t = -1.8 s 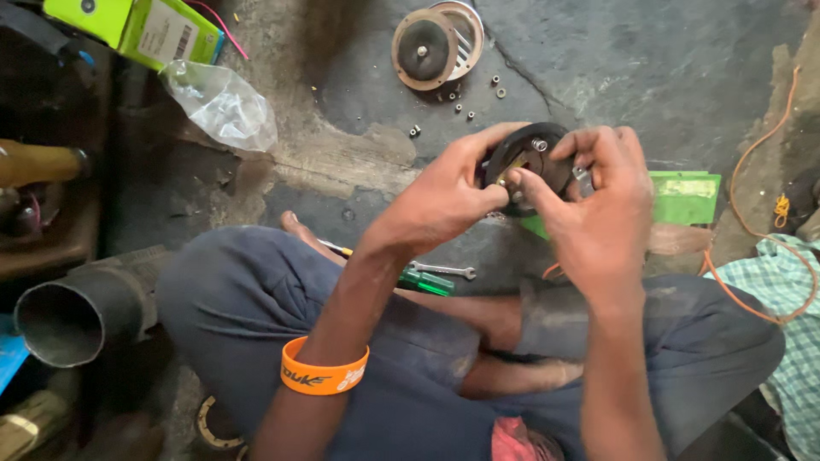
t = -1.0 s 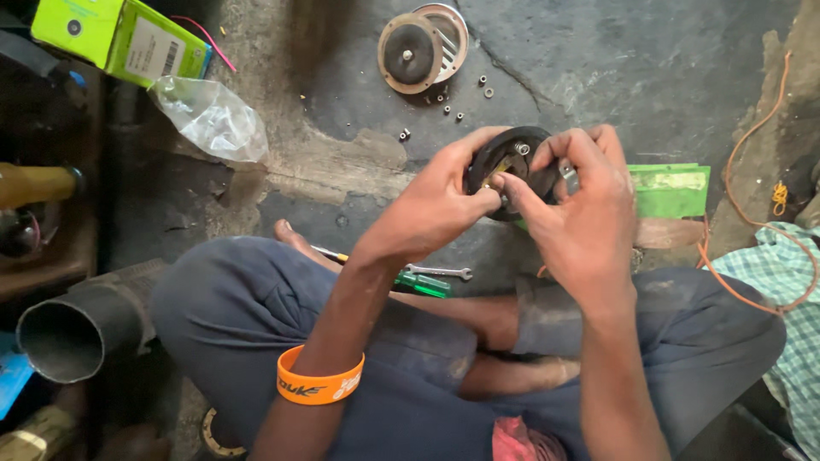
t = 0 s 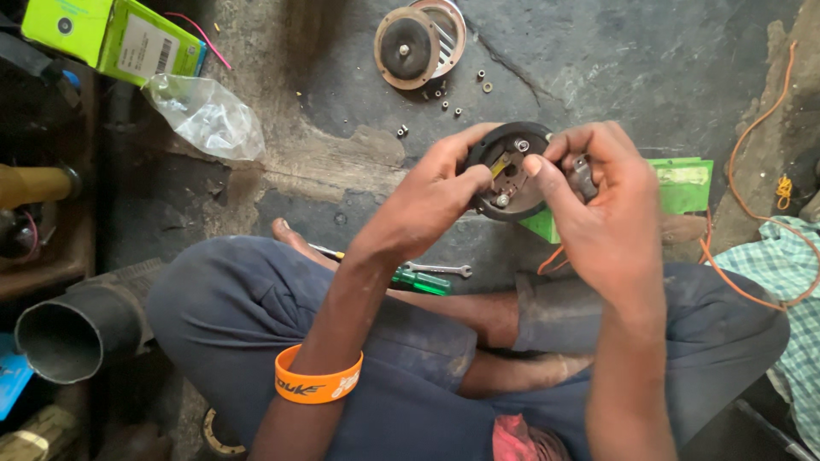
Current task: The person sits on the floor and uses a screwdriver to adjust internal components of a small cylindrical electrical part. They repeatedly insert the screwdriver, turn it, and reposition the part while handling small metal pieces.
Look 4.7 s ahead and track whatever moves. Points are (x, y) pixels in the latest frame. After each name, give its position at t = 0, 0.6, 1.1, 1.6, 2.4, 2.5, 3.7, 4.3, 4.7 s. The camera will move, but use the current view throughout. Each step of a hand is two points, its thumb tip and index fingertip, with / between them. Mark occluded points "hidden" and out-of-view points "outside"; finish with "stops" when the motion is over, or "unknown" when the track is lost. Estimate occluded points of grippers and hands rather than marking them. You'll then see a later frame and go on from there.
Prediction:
bent silver metal strip: (582, 174) (596, 156) (582, 162) (516, 166) (508, 166) (507, 167) (495, 153) stops
left hand: (493, 177)/(524, 141) (491, 171)/(510, 140) (486, 165)/(511, 149) (489, 159)/(517, 150) (496, 165)/(523, 149) (499, 165)/(523, 149) (486, 164)/(508, 148) stops
right hand: (530, 162)/(549, 163) (593, 162)/(574, 142) (581, 166)/(569, 143) (527, 170)/(538, 147) (520, 162)/(531, 144) (521, 160)/(532, 144) (563, 151)/(565, 132) stops

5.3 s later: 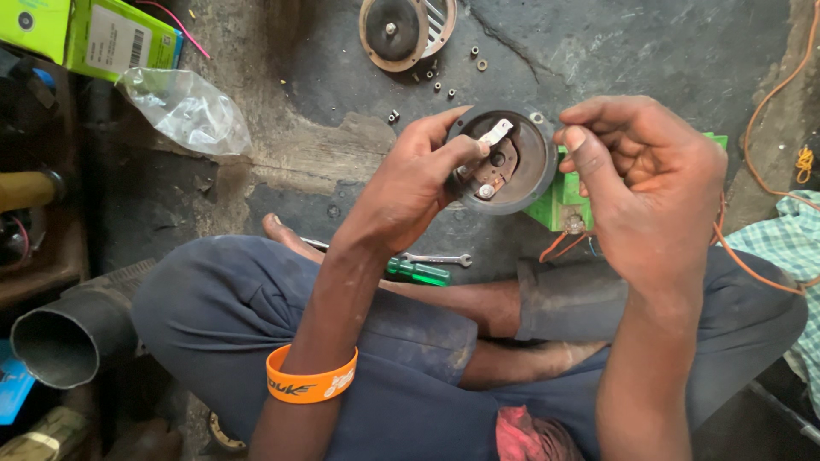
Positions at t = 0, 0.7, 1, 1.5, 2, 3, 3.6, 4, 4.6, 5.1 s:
round black horn housing: (501, 158) (502, 158) (502, 158) (500, 159) (504, 177) (503, 210) (499, 223) stops
bent silver metal strip: (493, 136) (494, 137) (494, 138) (499, 136) (505, 151) (490, 199) (494, 211) (498, 213) (497, 215) (502, 209)
left hand: (484, 145)/(503, 137) (485, 148)/(506, 134) (487, 149)/(508, 137) (493, 139)/(510, 135) (493, 152)/(517, 128) (495, 187)/(526, 172) (500, 205)/(541, 184) (502, 206)/(541, 186) (502, 210)/(538, 185) (501, 202)/(537, 182)
right hand: (570, 131)/(573, 109) (566, 134)/(568, 113) (565, 135)/(568, 114) (565, 137)/(564, 116) (565, 178)/(543, 135) (541, 220)/(526, 173) (532, 233)/(524, 188) (533, 234)/(525, 189) (529, 239)/(522, 191) (533, 234)/(525, 189)

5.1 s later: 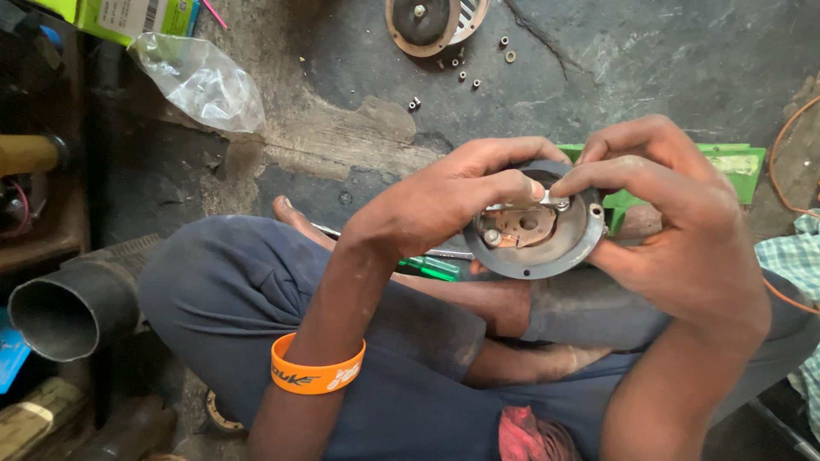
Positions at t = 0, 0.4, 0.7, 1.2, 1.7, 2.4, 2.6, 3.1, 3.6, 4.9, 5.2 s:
round black horn housing: (534, 220) (532, 225) (533, 223) (539, 218) (541, 216) (539, 213) (538, 213) (540, 204) (544, 174) (536, 171) (536, 183)
bent silver metal strip: (533, 202) (540, 208) (538, 206) (539, 199) (542, 193) (541, 195) (540, 196) (545, 179) (529, 156) (526, 139) (533, 156)
left hand: (535, 195)/(571, 176) (542, 205)/(573, 180) (540, 199)/(573, 174) (533, 188)/(567, 170) (538, 187)/(570, 176) (538, 187)/(569, 173) (537, 186)/(568, 175) (542, 179)/(565, 167) (522, 143)/(551, 124) (519, 166)/(556, 121) (521, 183)/(561, 137)
right hand: (564, 231)/(563, 184) (564, 235)/(559, 185) (561, 235)/(560, 184) (568, 230)/(563, 175) (571, 223)/(570, 153) (570, 224)/(563, 171) (567, 223)/(558, 172) (574, 212)/(573, 143) (605, 209)/(548, 157) (645, 173)/(591, 141) (573, 172)/(567, 148)

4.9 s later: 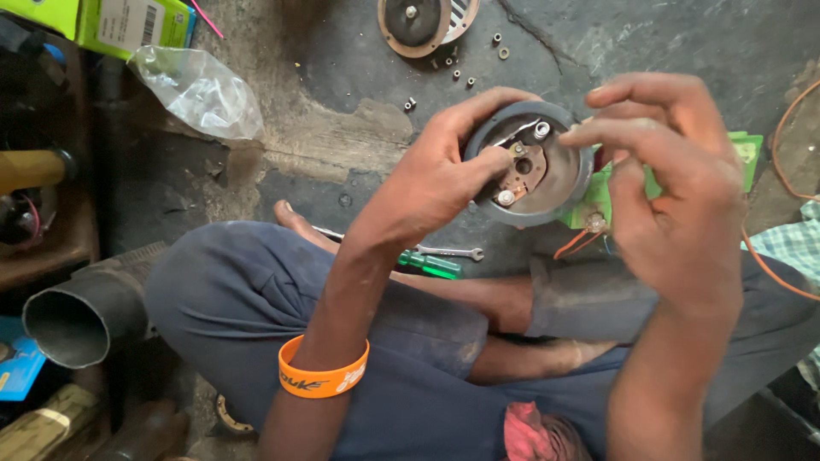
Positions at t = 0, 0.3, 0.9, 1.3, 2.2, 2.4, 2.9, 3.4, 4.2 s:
round black horn housing: (528, 164) (528, 176) (542, 194) (552, 188) (558, 187) (554, 189) (547, 197) (533, 200) (531, 214)
bent silver metal strip: (516, 133) (523, 149) (587, 143) (683, 103) (644, 139) (630, 157) (601, 198) (588, 208) (590, 247)
small yellow contact strip: hidden hidden (519, 190) (531, 179) (532, 185) (528, 185) (522, 197) (515, 206) (517, 234)
left hand: (511, 159)/(546, 114) (514, 176)/(551, 129) (522, 169)/(566, 152) (526, 200)/(579, 134) (521, 216)/(581, 125) (523, 219)/(578, 121) (509, 231)/(574, 129) (511, 243)/(565, 140) (509, 253)/(561, 155)
right hand: (635, 161)/(579, 132) (564, 164)/(556, 140) (593, 150)/(603, 131) (690, 138)/(696, 101) (551, 188)/(603, 146) (563, 201)/(570, 160) (555, 208)/(548, 176) (544, 210)/(538, 180) (544, 239)/(545, 220)

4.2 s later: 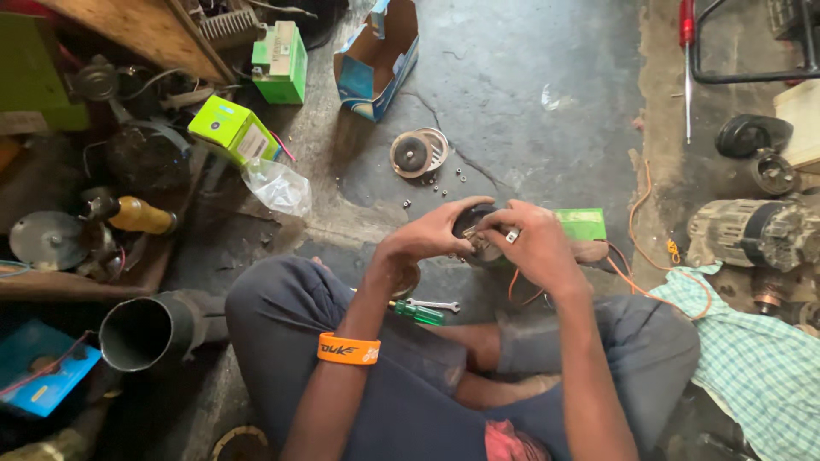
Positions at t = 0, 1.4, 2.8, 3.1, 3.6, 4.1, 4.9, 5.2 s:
round black horn housing: (482, 234) (474, 193) (474, 202) (478, 206) (484, 211) stops
bent silver metal strip: (511, 236) (535, 201) (521, 203) (517, 204) (516, 204) (509, 202) (531, 197) (531, 198)
small yellow contact strip: (471, 232) (517, 198) (487, 204) (485, 203) (480, 207) (475, 208) (480, 207) (481, 205)
left hand: (470, 254)/(494, 204) (463, 195)/(480, 169) (472, 196)/(486, 182) (467, 199)/(487, 189) (469, 202)/(494, 191) (471, 202)/(495, 192) (474, 208)/(496, 191) (478, 209)/(497, 188)
right hand: (486, 234)/(486, 222) (522, 208)/(521, 200) (500, 206)/(500, 197) (499, 208)/(499, 195) (492, 205)/(490, 193) (490, 205)/(492, 193) (508, 193)/(509, 185) (510, 196)/(512, 190)

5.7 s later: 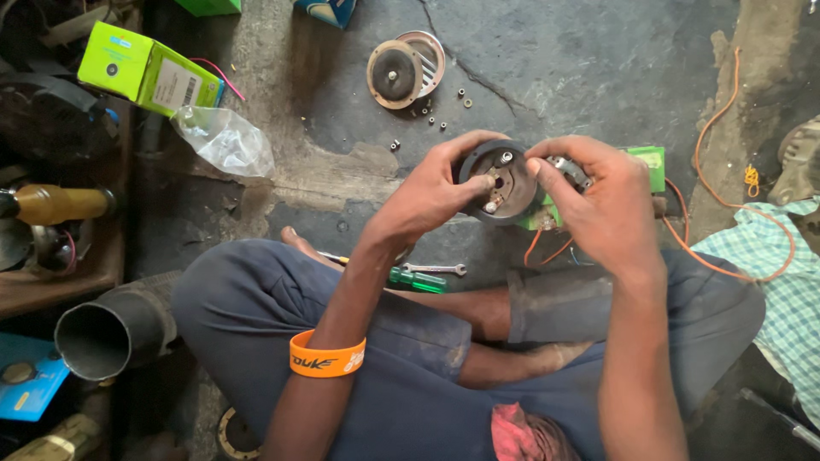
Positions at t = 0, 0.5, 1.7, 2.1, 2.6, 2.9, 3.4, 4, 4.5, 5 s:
bent silver metal strip: (568, 170) (564, 163) (569, 150) (552, 173) (534, 167) (525, 170) (502, 183) (506, 186) (522, 189) (563, 148)
small yellow contact strip: (492, 177) (490, 176) (490, 174) (489, 178) (485, 185) (484, 186) (481, 188) (481, 193) (485, 184) (486, 176)
right hand: (534, 164)/(537, 153) (538, 166)/(536, 144) (568, 153)/(553, 142) (554, 151)/(555, 135) (548, 164)/(549, 143) (542, 166)/(539, 149) (528, 185)/(533, 167) (512, 196)/(513, 179) (530, 199)/(535, 188) (576, 171)/(588, 121)

